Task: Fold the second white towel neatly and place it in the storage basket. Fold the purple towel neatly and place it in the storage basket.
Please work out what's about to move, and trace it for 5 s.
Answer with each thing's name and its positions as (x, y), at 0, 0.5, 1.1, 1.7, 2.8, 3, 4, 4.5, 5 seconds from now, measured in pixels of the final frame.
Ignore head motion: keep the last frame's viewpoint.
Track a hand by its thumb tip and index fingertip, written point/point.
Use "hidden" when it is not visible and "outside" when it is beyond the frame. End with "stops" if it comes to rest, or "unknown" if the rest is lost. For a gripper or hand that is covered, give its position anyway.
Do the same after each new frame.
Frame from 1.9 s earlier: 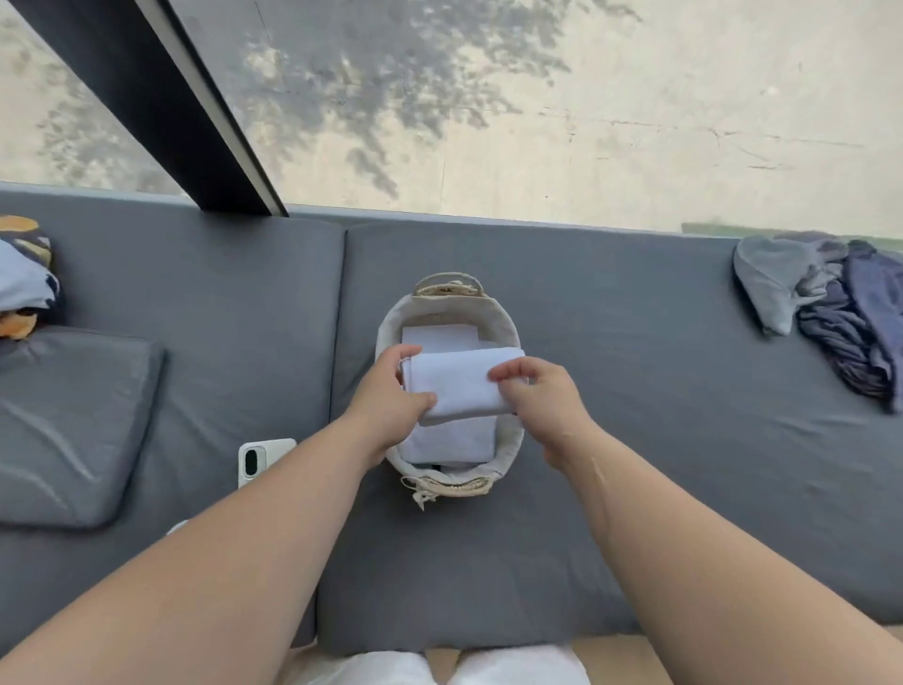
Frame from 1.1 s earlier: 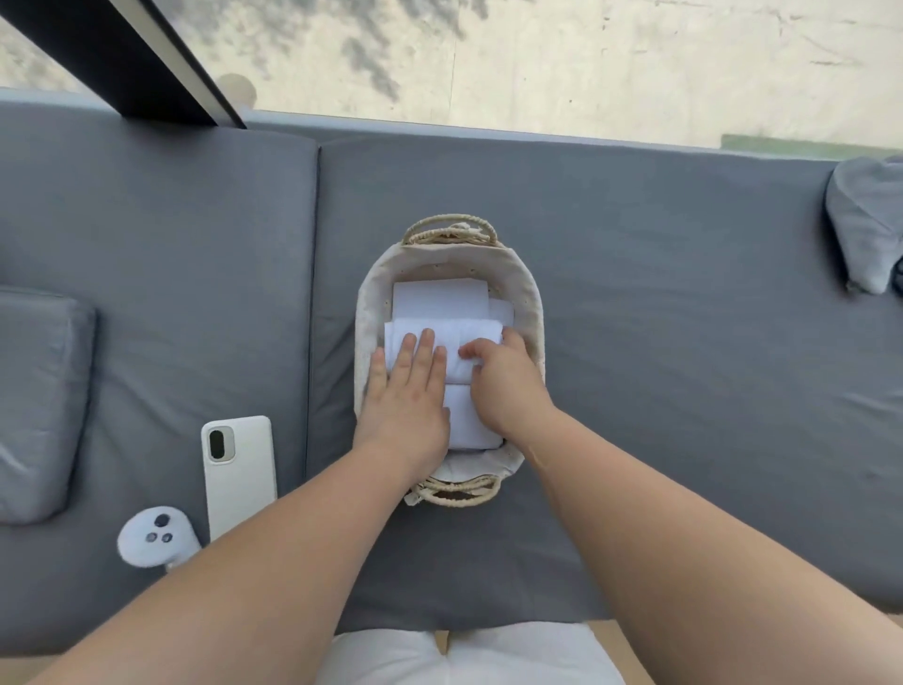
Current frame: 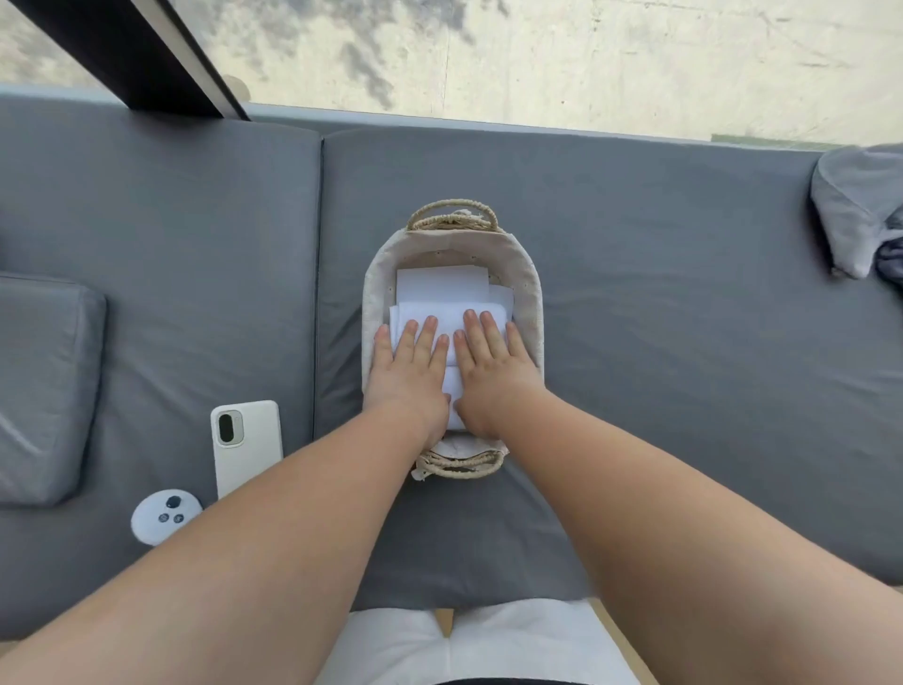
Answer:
left hand: (448, 384)/(441, 327) (466, 488)/(474, 427) outside outside outside outside outside outside outside
right hand: (456, 387)/(462, 325) (547, 501)/(560, 426) outside outside outside outside outside outside outside

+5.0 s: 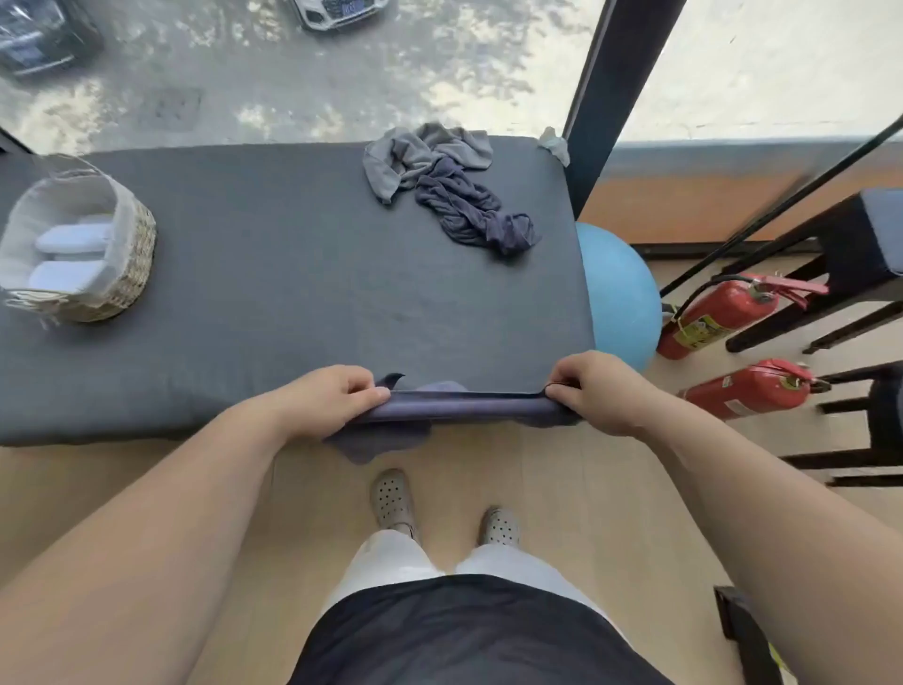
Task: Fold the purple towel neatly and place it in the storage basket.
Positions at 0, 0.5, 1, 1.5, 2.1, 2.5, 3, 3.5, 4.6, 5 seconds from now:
purple yoga towel: (459, 410) (431, 414) (446, 361) (450, 331) (443, 318) (444, 321) (452, 323) (455, 322) (415, 331) (423, 324)
left hand: (386, 390)/(354, 410) (367, 363)/(360, 373) (394, 291)/(388, 298) (408, 258)/(403, 246) (328, 320)/(332, 320) (363, 350)/(343, 357) (363, 331)/(359, 328) (375, 326)/(364, 318) (289, 286)/(273, 270) (272, 363)/(255, 364)
right hand: (548, 391)/(554, 403) (516, 350)/(517, 357) (508, 290)/(520, 296) (523, 245)/(531, 243) (402, 321)/(415, 288) (393, 324)/(416, 288) (401, 314)/(415, 290) (400, 314)/(414, 289) (393, 304)/(413, 285) (277, 297)/(286, 277)

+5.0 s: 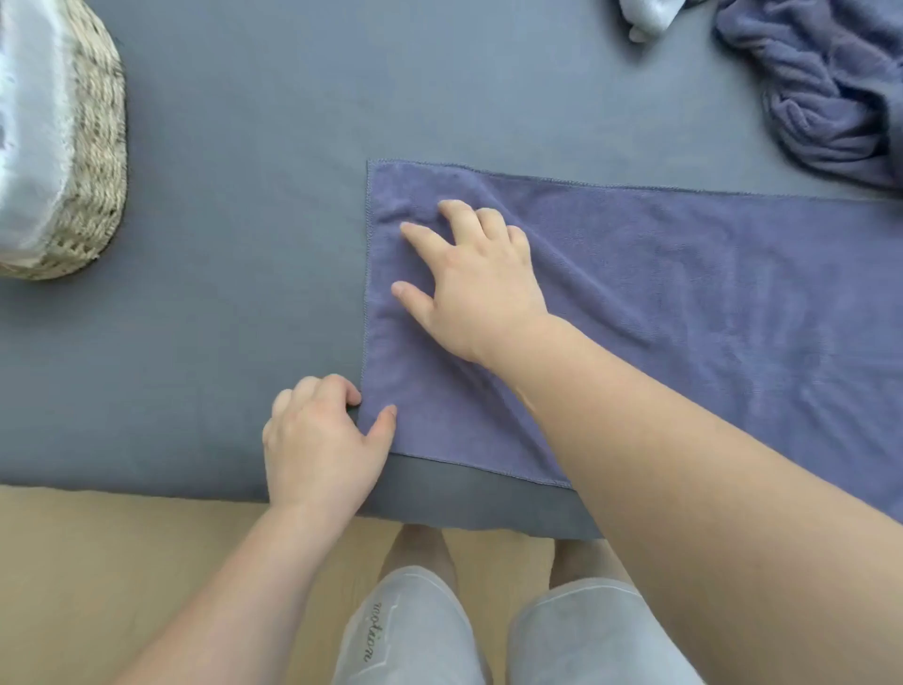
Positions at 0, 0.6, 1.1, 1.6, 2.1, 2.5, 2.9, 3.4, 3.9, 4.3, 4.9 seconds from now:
purple yoga towel: (656, 332) (656, 332) (645, 328) (656, 347) (698, 329) (715, 348) (777, 345) (793, 345) (793, 345) (736, 337) (520, 314)
left hand: (386, 407)/(355, 409) (353, 427)/(333, 418) (345, 443)/(326, 457) (513, 491)/(492, 493) (785, 501)/(776, 502) (763, 464)/(753, 463) (868, 507)/(885, 508) (825, 452)/(817, 459) (614, 432)/(582, 454) (572, 426)/(553, 444) (361, 405)/(329, 422)
right hand: (400, 279)/(412, 222) (320, 288)/(350, 224) (305, 258)/(352, 207) (534, 190)/(511, 168) outside/(810, 179) (848, 247)/(808, 226) outside/(874, 215) (840, 269)/(846, 235) (584, 291)/(598, 238) (560, 265)/(582, 207) (371, 267)/(382, 193)

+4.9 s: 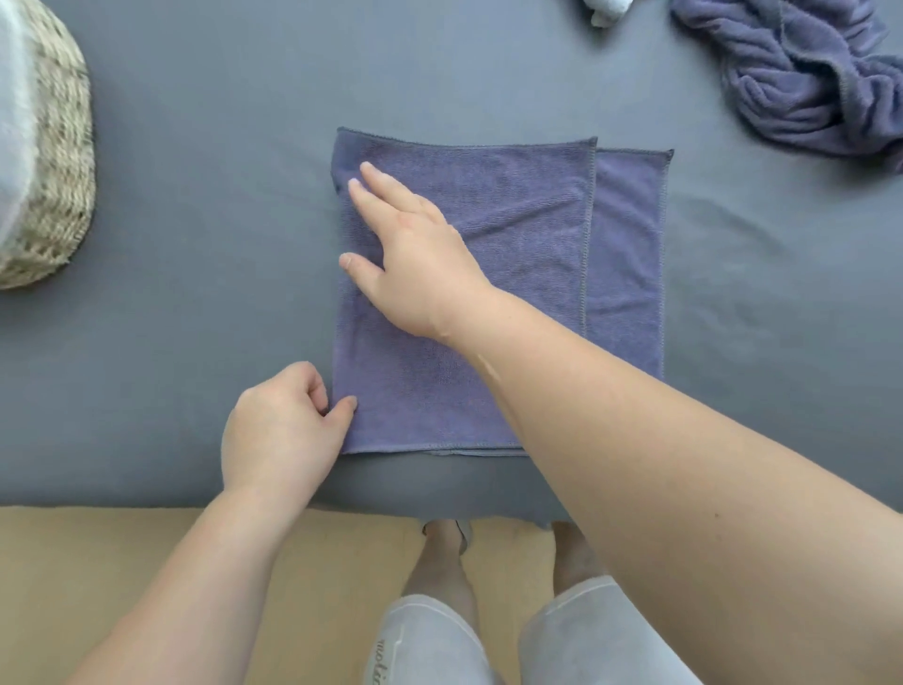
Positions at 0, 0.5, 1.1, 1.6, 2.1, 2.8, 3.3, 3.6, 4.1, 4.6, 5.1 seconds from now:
purple yoga towel: (501, 297) (486, 296) (485, 295) (520, 285) (511, 297) (531, 298) (531, 298) (531, 298) (531, 298) (528, 281) (533, 252)
left hand: (346, 397)/(314, 414) (607, 441)/(570, 425) (570, 427)/(566, 426) (638, 453)/(640, 456) (644, 442)/(646, 440) (683, 413)/(653, 430) (510, 250)/(484, 184) (501, 234)/(454, 160) (456, 154)/(434, 140) (445, 134)/(423, 128) (410, 115)/(414, 111)
right hand: (348, 255)/(356, 181) (627, 231)/(624, 209) (558, 212)/(571, 176) (666, 157)/(641, 133) (673, 226)/(661, 198) (656, 249)/(670, 196) (546, 324)/(593, 238) (547, 283)/(586, 207) (611, 155)/(615, 148) (595, 128)/(596, 108) (644, 111)/(642, 106)

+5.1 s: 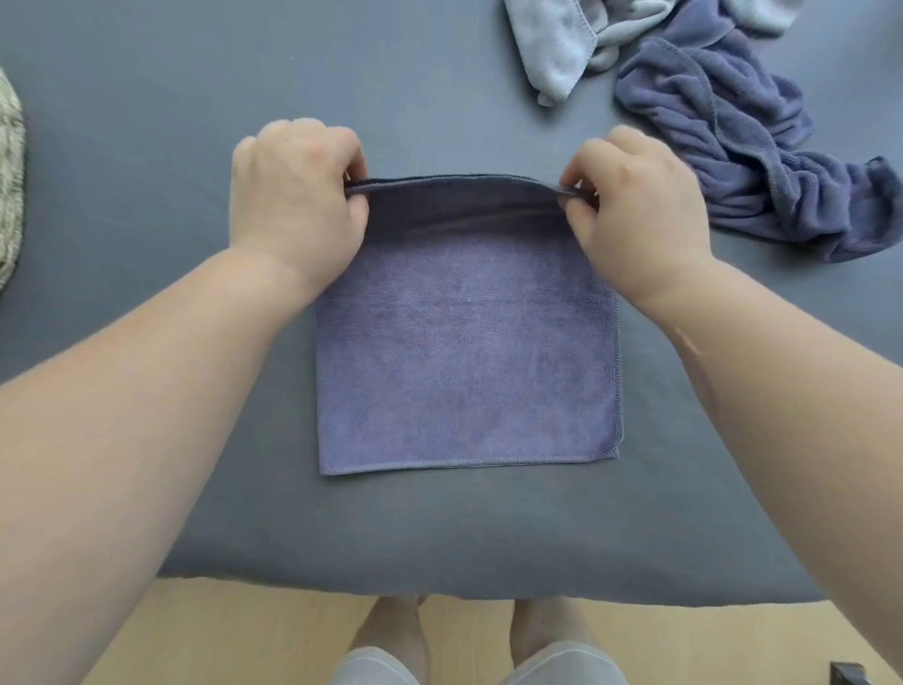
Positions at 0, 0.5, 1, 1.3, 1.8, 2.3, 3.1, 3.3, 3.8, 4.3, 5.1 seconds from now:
purple yoga towel: (468, 325) (470, 376) (469, 378) (465, 383) (467, 392) (467, 392) (467, 392) (465, 394) (460, 400) (546, 419) (552, 403)
left hand: (342, 187)/(349, 182) (339, 439)/(356, 431) (325, 455)/(343, 455) (331, 464)/(343, 462) (415, 379)/(395, 314) (433, 393)/(396, 313) (352, 363)/(313, 336) (355, 362)/(317, 346) (348, 357)/(325, 331) (531, 361)/(526, 352) (553, 415)/(524, 343)
right hand: (580, 193)/(578, 187) (619, 421)/(591, 416) (614, 450)/(593, 450) (597, 463)/(576, 462) (434, 379)/(441, 316) (507, 387)/(561, 317) (414, 399)/(467, 324) (414, 398)/(467, 323) (413, 396)/(465, 322) (600, 383)/(580, 335) (578, 398)/(595, 409)

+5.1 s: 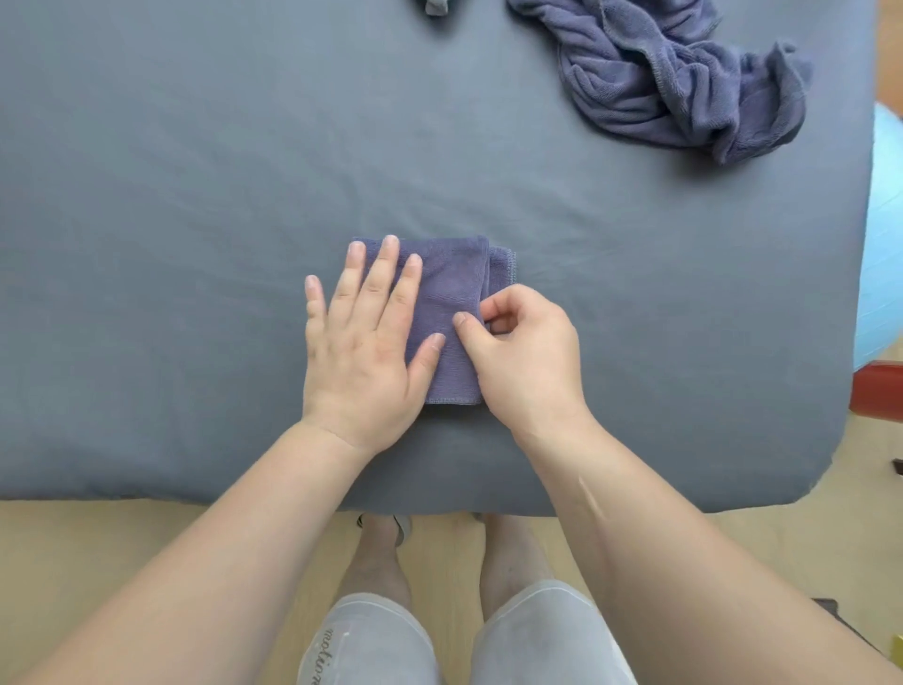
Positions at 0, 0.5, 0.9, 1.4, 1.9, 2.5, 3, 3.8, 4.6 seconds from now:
purple yoga towel: (435, 319) (437, 318) (437, 318) (422, 369) (427, 376) (428, 289) (426, 309) stops
left hand: (436, 331)/(409, 262) (480, 359)/(429, 266) (502, 383)/(421, 260) (403, 398)/(332, 304) (404, 366)/(384, 302) (364, 270)/(370, 246) (419, 387)/(390, 289) (422, 285)/(392, 222) (430, 310)/(393, 239)
right hand: (461, 314)/(477, 323) (490, 325)/(509, 297) (448, 332)/(461, 260) (450, 432)/(498, 369) (449, 372)/(430, 276) (470, 316)/(461, 234) (466, 366)/(467, 302) (424, 252)/(439, 190) (444, 292)/(452, 253)

